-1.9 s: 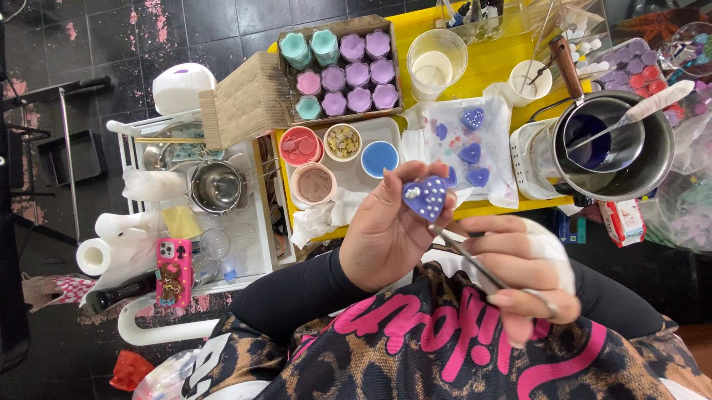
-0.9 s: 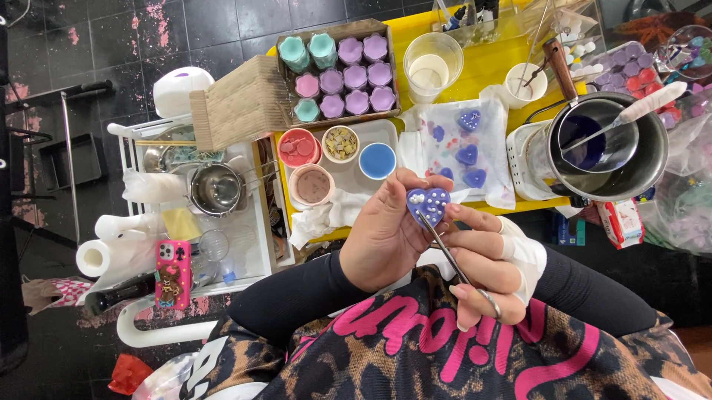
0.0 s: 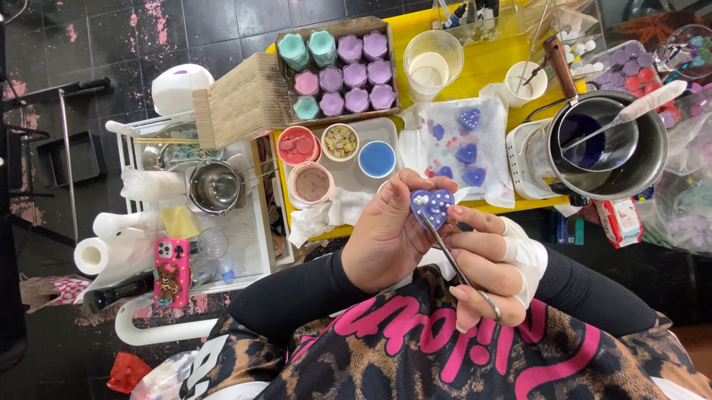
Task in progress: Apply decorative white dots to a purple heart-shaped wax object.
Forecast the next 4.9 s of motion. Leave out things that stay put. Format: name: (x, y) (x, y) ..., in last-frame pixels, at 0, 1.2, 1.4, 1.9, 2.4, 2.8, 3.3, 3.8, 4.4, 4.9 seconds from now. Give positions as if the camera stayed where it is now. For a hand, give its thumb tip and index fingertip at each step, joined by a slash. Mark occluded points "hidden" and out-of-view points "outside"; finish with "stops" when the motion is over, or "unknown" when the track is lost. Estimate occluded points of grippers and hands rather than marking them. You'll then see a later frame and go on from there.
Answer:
purple wax heart with white dots: (432, 207) (433, 207) (433, 207) (431, 206) (434, 204) (439, 200) (440, 200) (439, 204) (436, 203) (409, 196)
metal scissor-style forceps: (456, 267) (456, 267) (456, 266) (454, 266) (504, 304) (486, 290) (483, 286) (497, 278) (492, 284) (545, 212)
left hand: (388, 184)/(418, 186) (389, 184)/(420, 185) (389, 183)/(420, 184) (386, 182)/(418, 184) (396, 187)/(419, 184) (405, 197)/(416, 194) (407, 198)/(418, 195) (403, 190)/(420, 188) (398, 183)/(419, 187) (406, 203)/(418, 174)
right hand: (464, 333)/(465, 288) (463, 332)/(466, 286) (462, 335)/(466, 287) (455, 330)/(460, 285) (527, 372)/(544, 319) (524, 366)/(526, 301) (522, 363)/(526, 296) (545, 360)/(555, 291) (528, 365)/(545, 303) (596, 265)/(578, 196)

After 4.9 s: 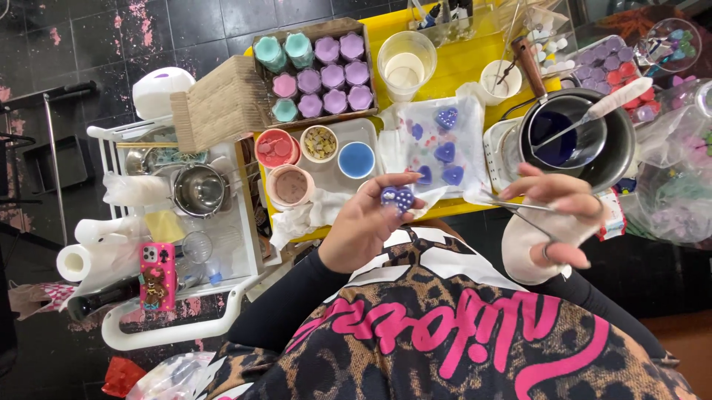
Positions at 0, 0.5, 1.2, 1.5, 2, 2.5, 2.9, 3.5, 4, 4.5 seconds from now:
purple wax heart with white dots: (397, 200) (380, 211) (335, 220) (324, 215) (324, 217) (329, 218) (337, 218) (352, 208) (356, 203) (365, 172)
metal scissor-style forceps: (530, 213) (427, 186) (382, 189) (374, 203) (392, 183) (373, 197) hidden hidden hidden (428, 178)
white cup of pearl beads: hidden (361, 195) (361, 195) (367, 185) (372, 187) (367, 190) (371, 188) (389, 186) (391, 187) (396, 191)
left hand: (394, 207)/(406, 178) (395, 227)/(390, 192) (358, 237)/(338, 199) (304, 221)/(320, 191) (306, 216)/(321, 194) (301, 213)/(328, 195) (301, 209)/(337, 195) (321, 194)/(357, 188) (323, 184)/(362, 179) (344, 165)/(371, 158)
right hand: (580, 265)/(562, 197) (433, 184)/(430, 181) (374, 197)/(378, 179) (364, 209)/(365, 197) (390, 190)/(388, 180) (370, 201)/(369, 196) (381, 198)/(376, 190) (394, 193)/(393, 184) (398, 193)/(398, 181) (415, 178)/(429, 174)

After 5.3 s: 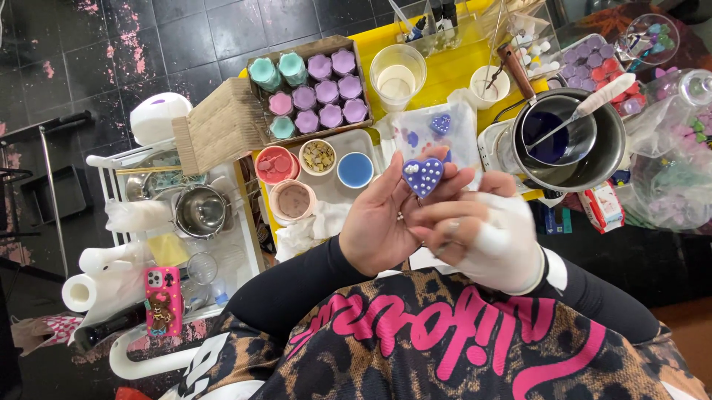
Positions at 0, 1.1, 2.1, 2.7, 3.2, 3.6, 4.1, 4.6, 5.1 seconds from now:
purple wax heart with white dots: (423, 177) (419, 177) (411, 172) (393, 167) stops
metal scissor-style forceps: (436, 231) (455, 250) (455, 257) (444, 234) (440, 234) (443, 234) (437, 237) stops
left hand: (388, 152)/(442, 151) (378, 161)/(436, 145) (369, 159)/(424, 141) (355, 159)/(402, 135) stops
right hand: (418, 233)/(440, 242) (510, 330)/(483, 267) (483, 337)/(466, 286) (484, 302)/(465, 247) (456, 292)/(458, 239) (470, 293)/(462, 242) (466, 298)/(451, 246) stops

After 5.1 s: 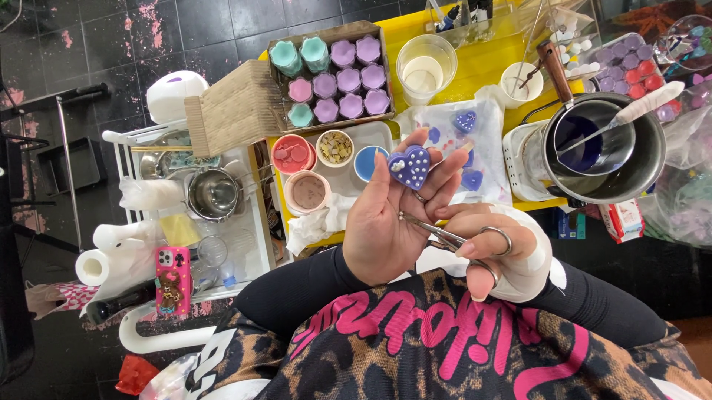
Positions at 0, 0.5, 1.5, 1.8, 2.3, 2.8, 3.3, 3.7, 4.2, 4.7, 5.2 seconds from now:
purple wax heart with white dots: (411, 167) (410, 167) (441, 200) (440, 201) (439, 200) (440, 200) (441, 199) (440, 196) stops
metal scissor-style forceps: (451, 238) (449, 239) (488, 267) (485, 264) (478, 258) (478, 256) (479, 256) (479, 255) (480, 252) (555, 318) (493, 307)
left hand: (372, 154)/(422, 133) (373, 155)/(423, 134) (400, 177)/(448, 175) (398, 179)/(450, 179) (397, 178)/(449, 178) (399, 177)/(451, 178) (400, 177)/(452, 178) (398, 175)/(451, 176) (399, 174)/(452, 174) (400, 173)/(453, 174) (402, 178)/(448, 165)
right hand: (475, 300)/(465, 248) (468, 299)/(465, 249) (512, 340)/(504, 290) (504, 344)/(499, 291) (487, 332)/(489, 286) (492, 334)/(490, 284) (493, 336)/(488, 280) (488, 333)/(489, 278) (491, 331)/(499, 279) (561, 377)/(583, 328) (505, 387)/(533, 324)

